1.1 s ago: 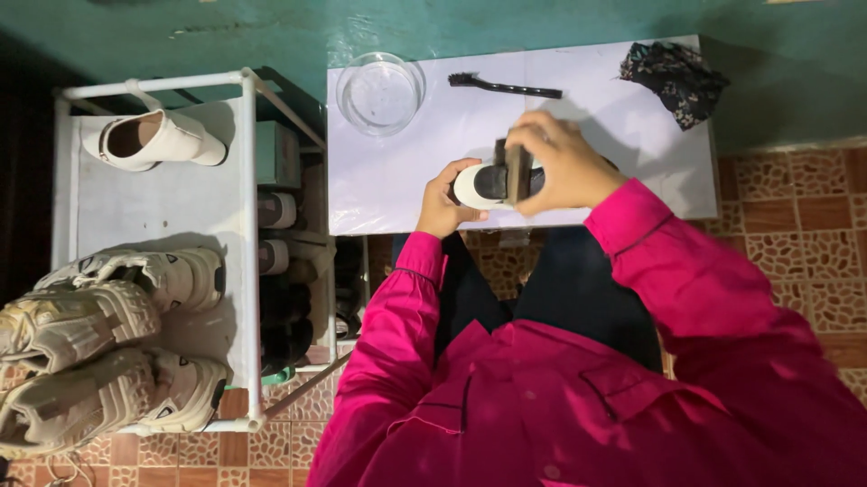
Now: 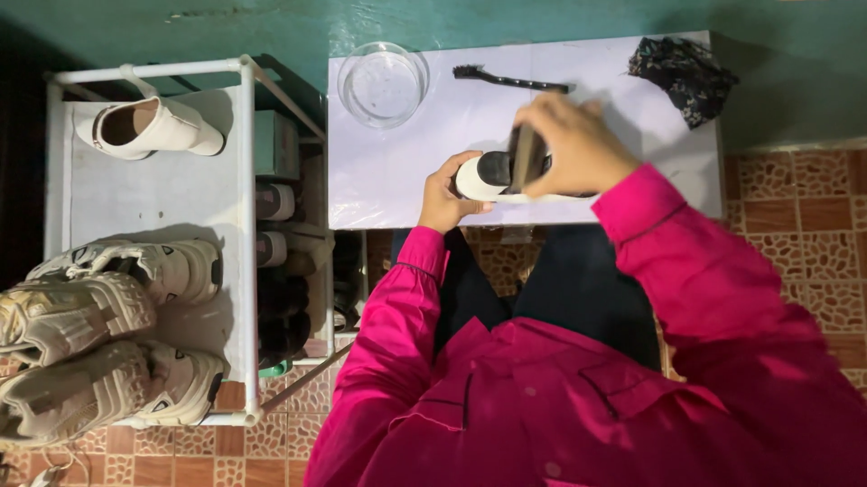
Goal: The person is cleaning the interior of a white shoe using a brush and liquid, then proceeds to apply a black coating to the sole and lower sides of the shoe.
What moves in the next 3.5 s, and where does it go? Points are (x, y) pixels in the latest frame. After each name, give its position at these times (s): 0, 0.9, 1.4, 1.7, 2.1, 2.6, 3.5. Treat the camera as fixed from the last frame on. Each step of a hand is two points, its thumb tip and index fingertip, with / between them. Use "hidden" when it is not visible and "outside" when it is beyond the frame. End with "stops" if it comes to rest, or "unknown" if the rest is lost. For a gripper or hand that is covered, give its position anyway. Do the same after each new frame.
white shoe with black sole: (507, 176) (526, 175) (525, 168) (531, 159) (535, 160) (541, 162) (556, 166)
wooden shoe brush: (524, 156) (549, 140) (565, 151) (581, 145) (603, 122) (620, 120) (618, 135)
left hand: (496, 209)/(480, 155) (497, 207)/(482, 156) (502, 204)/(481, 151) (503, 204)/(482, 154) (502, 202)/(480, 157) (509, 205)/(484, 157) (528, 216)/(507, 171)
right hand: (533, 192)/(516, 121) (542, 177)/(549, 99) (549, 182)/(579, 114) (564, 166)/(603, 102) (575, 138)/(619, 91) (594, 122)/(631, 92) (592, 147)/(635, 103)

